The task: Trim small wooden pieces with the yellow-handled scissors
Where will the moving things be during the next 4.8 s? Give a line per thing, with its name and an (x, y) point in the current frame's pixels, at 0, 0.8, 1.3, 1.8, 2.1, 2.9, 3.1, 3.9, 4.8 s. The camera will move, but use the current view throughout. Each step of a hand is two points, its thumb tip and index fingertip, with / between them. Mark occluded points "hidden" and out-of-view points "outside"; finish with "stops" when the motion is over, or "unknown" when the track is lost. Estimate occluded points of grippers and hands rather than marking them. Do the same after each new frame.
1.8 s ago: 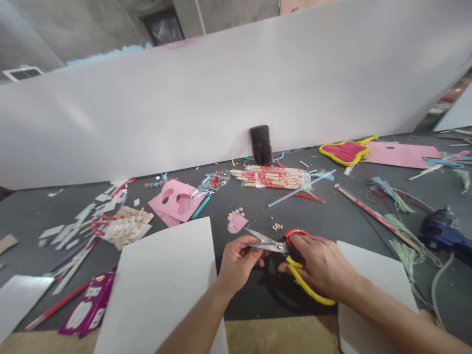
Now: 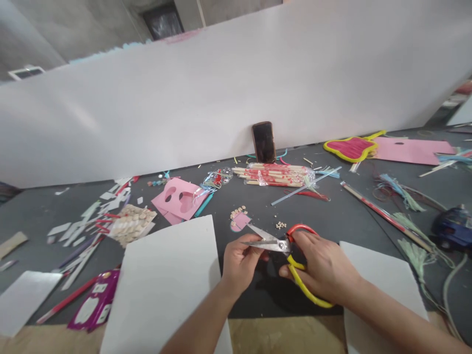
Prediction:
left hand: (264, 241)/(269, 250) (267, 244)/(270, 257) (265, 245)/(269, 262) (264, 247)/(267, 263) (265, 243)/(268, 256) (270, 245)/(271, 262) (270, 245)/(273, 261) (271, 251)/(271, 266) (270, 247)/(272, 262)
right hand: (282, 264)/(292, 249) (283, 262)/(293, 256) (285, 264)/(295, 258) (286, 267)/(297, 260) (286, 264)/(295, 251) (286, 266)/(296, 256) (286, 264)/(295, 259) (282, 284)/(291, 248) (286, 266)/(294, 256)

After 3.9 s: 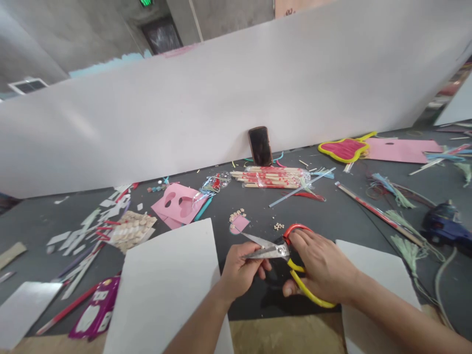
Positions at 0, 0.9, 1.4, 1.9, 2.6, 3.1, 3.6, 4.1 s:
yellow and red handled scissors: (288, 256) (288, 256) (289, 254) (292, 240) (300, 232) (307, 245) (318, 247) (332, 227)
small wooden stick: hidden hidden hidden (267, 246) (281, 260) stops
left hand: (269, 251)/(269, 265) (268, 246)/(270, 262) (264, 247)/(270, 261) (265, 241)/(270, 248) (285, 264)/(286, 256) (282, 237)/(284, 233) (283, 234)/(285, 237) (279, 229)/(284, 230)
right hand: (281, 283)/(288, 248) (284, 265)/(291, 256) (282, 267)/(293, 257) (288, 250)/(296, 239) (301, 241)/(305, 229) (311, 254)/(313, 238) (320, 251)/(323, 238) (326, 234)/(333, 223)

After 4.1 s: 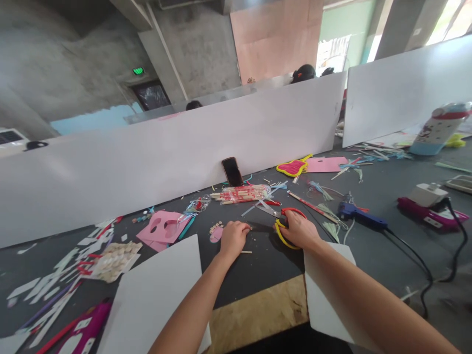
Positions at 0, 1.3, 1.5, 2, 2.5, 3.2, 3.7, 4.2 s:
yellow and red handled scissors: (281, 219) (291, 210) (282, 217) (300, 215) (309, 215) (309, 215) (313, 209) (263, 216)
small wooden stick: (247, 252) (247, 252) (247, 252) (247, 252) (247, 252) (247, 252) (243, 244) (236, 234)
left hand: (247, 229)/(251, 229) (287, 282)/(291, 271) (243, 258)/(247, 252) (251, 240)/(244, 227) (240, 227)/(247, 225) (240, 248)/(243, 244) (241, 243)/(244, 245) (237, 232)/(238, 234)
right hand: (277, 224)/(283, 217) (283, 216)/(295, 223) (277, 225)/(292, 229) (293, 213)/(291, 227) (301, 214)/(292, 219) (298, 214)/(292, 222) (297, 207)/(293, 212) (258, 222)/(261, 217)

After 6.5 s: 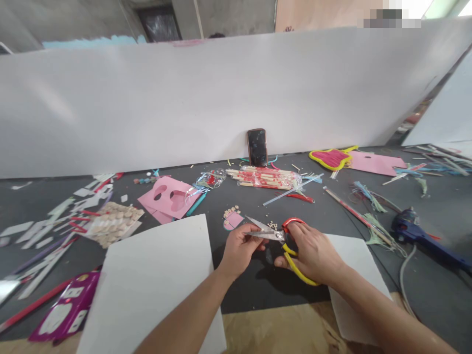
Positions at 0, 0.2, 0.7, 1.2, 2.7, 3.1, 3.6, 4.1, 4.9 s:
right hand: (276, 256)/(286, 235) (277, 255)/(286, 241) (278, 252)/(289, 243) (275, 259)/(287, 239) (274, 266)/(286, 239) (277, 253)/(288, 243) (273, 259)/(285, 237) (278, 251)/(289, 241) (272, 258)/(285, 243)

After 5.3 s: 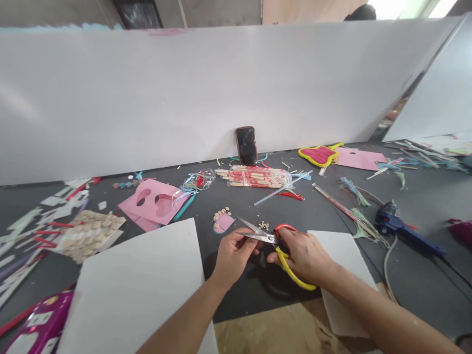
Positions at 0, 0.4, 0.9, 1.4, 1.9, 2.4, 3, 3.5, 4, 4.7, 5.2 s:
left hand: (259, 236)/(261, 240) (257, 238)/(261, 242) (259, 238)/(262, 244) (258, 238)/(262, 242) (258, 239)/(261, 244) (256, 238)/(260, 240) (259, 237)/(263, 242) (257, 241)/(262, 247) (260, 239)/(263, 245) (256, 244)/(263, 249) (258, 240)/(262, 245)
right hand: (270, 250)/(279, 240) (265, 266)/(276, 239) (270, 252)/(279, 241) (266, 264)/(276, 239) (269, 254)/(280, 241) (266, 263)/(276, 236) (268, 254)/(279, 242) (266, 264)/(277, 240) (271, 252)/(280, 241) (268, 267)/(276, 237) (268, 256)/(279, 244)

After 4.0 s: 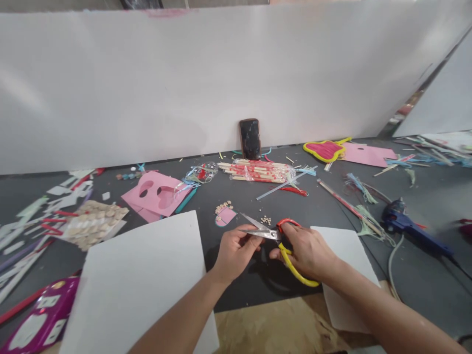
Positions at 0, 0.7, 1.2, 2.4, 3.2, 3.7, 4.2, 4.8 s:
yellow and red handled scissors: (280, 240) (281, 242) (278, 238) (278, 242) (282, 245) (300, 216) (321, 205) (329, 234)
left hand: (263, 233)/(265, 240) (258, 238)/(265, 244) (260, 234)/(264, 239) (260, 236)/(262, 244) (261, 232)/(263, 247) (251, 220)/(254, 226) (257, 227)/(258, 231) (261, 235)/(260, 237)
right hand: (272, 247)/(282, 236) (269, 261)/(278, 232) (270, 251)/(281, 239) (272, 247)/(281, 238) (271, 255)/(281, 247) (287, 216)/(295, 214) (309, 205)/(315, 199) (322, 232)/(324, 222)

